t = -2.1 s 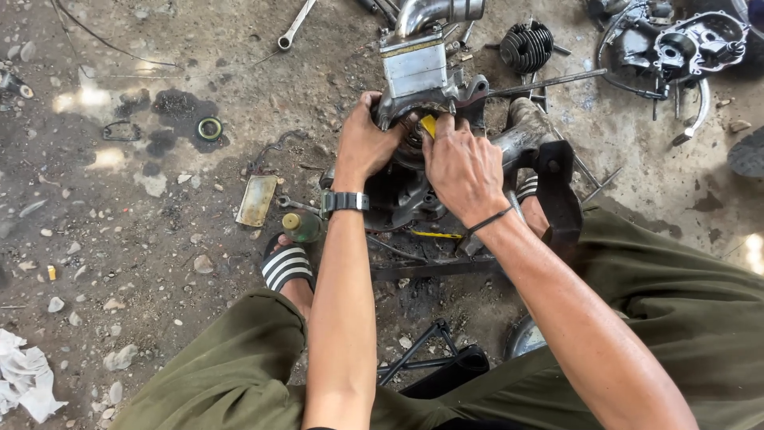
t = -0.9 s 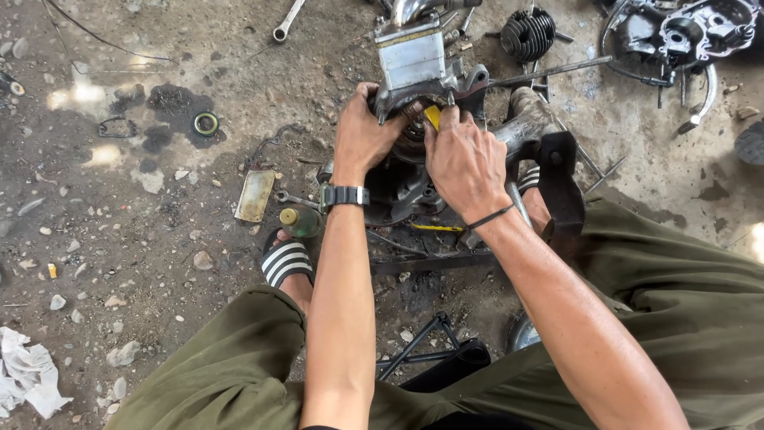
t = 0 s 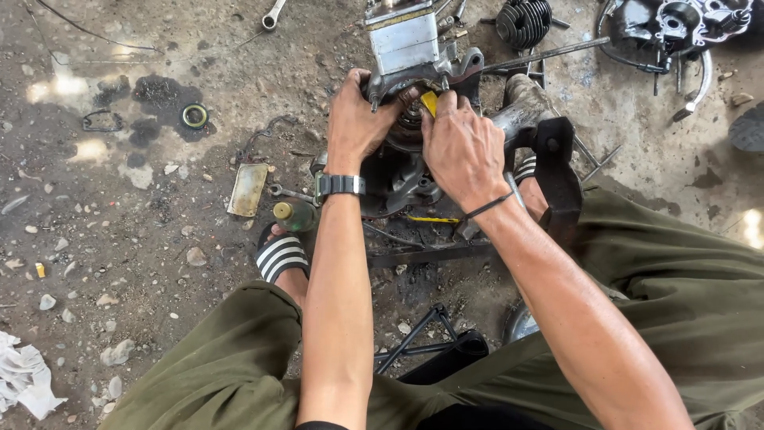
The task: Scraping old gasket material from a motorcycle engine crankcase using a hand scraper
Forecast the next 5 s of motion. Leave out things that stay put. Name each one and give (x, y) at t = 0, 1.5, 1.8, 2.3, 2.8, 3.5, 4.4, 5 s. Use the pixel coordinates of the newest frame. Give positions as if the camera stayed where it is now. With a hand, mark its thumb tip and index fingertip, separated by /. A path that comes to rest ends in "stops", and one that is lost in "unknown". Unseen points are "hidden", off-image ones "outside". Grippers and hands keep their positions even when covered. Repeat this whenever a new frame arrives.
yellow-handled scraper knife: (430, 103) (489, 140) (506, 199) (494, 225) (484, 200) (437, 127) (432, 137) (442, 132)
left hand: (415, 97)/(380, 91) (419, 103)/(385, 82) (417, 106)/(386, 79) (414, 108)/(385, 80) (410, 114)/(387, 74) stops
right hand: (430, 111)/(449, 114) (474, 152)/(492, 146) (497, 210)/(505, 179) (488, 235)/(497, 183) (476, 201)/(472, 152) (464, 124)/(446, 76) (447, 140)/(442, 120) (453, 134)/(441, 88)

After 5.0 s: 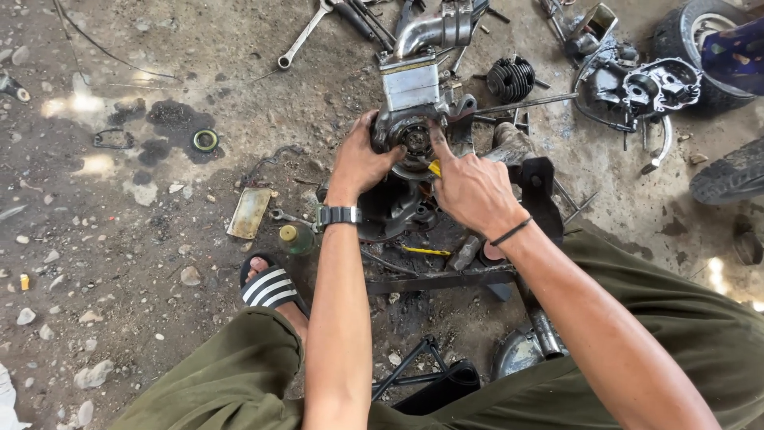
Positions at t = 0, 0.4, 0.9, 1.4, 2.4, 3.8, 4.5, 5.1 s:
yellow-handled scraper knife: (436, 168) (422, 176) (449, 173) (483, 163) (456, 149) (438, 151) (436, 148) (432, 145)
left hand: (404, 154)/(383, 117) (400, 157)/(383, 114) (405, 152)/(382, 118) (406, 151)/(380, 127) (411, 152)/(381, 129) (417, 149)/(370, 92) (417, 142)/(374, 96) (412, 136)/(373, 99)
right hand: (445, 171)/(435, 131) (435, 173)/(429, 163) (451, 171)/(444, 147) (492, 170)/(494, 160) (462, 155)/(468, 139) (438, 155)/(452, 139) (434, 150)/(440, 128) (431, 145)/(441, 124)

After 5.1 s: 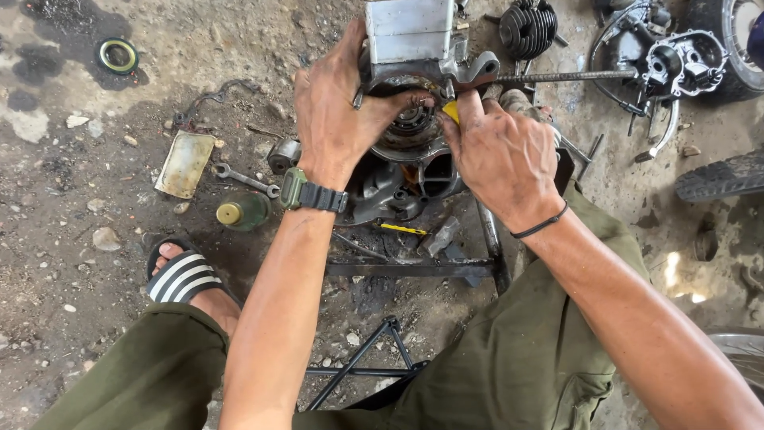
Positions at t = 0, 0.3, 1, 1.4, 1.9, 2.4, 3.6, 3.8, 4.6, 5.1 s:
left hand: (430, 98)/(386, 30) (431, 103)/(386, 23) (431, 97)/(385, 39) (431, 101)/(381, 38) (427, 94)/(383, 31) (425, 92)/(380, 36) (420, 89)/(376, 32) (423, 95)/(376, 30) (422, 110)/(364, 14) (426, 105)/(373, 19)
right hand: (450, 112)/(469, 84) (448, 117)/(472, 103) (446, 115)/(469, 95) (450, 117)/(469, 95) (445, 112)/(470, 90) (444, 115)/(467, 102) (436, 111)/(466, 97) (442, 113)/(465, 105) (459, 117)/(465, 90) (459, 122)/(464, 97)

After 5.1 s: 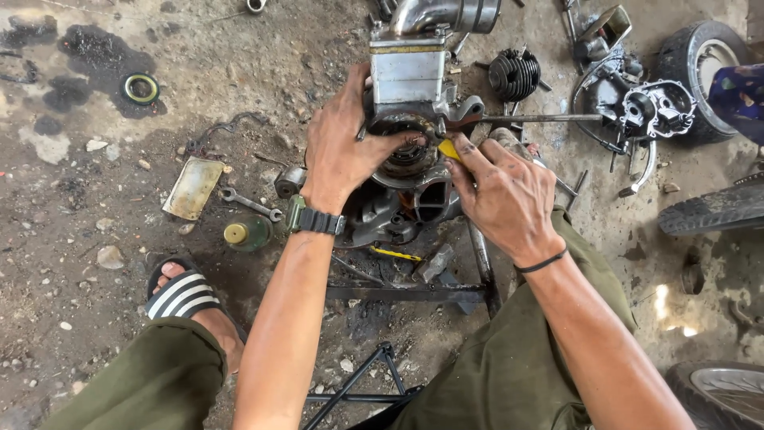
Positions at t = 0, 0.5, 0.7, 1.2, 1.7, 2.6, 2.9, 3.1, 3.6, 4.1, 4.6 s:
yellow-handled scraper knife: (449, 149) (452, 144) (453, 146) (482, 166) (493, 163) (513, 174) (518, 171) (525, 166) (539, 156) (542, 161) (536, 169)
left hand: (425, 141)/(379, 66) (412, 136)/(368, 63) (410, 143)/(365, 61) (438, 176)/(432, 118) (453, 178)/(439, 131) (459, 211)/(446, 178) (466, 235)/(438, 183) (509, 227)/(494, 175) (494, 243)/(478, 175) (430, 240)/(388, 183) (478, 246)/(428, 190)
right hand: (455, 157)/(461, 135) (454, 152)/(463, 131) (455, 155)/(465, 130) (486, 175)/(485, 153) (496, 177)/(497, 155) (519, 186)/(513, 168) (525, 188)/(516, 168) (527, 185)/(523, 160) (531, 174)/(538, 147) (535, 176)/(540, 155) (530, 182)/(536, 161)

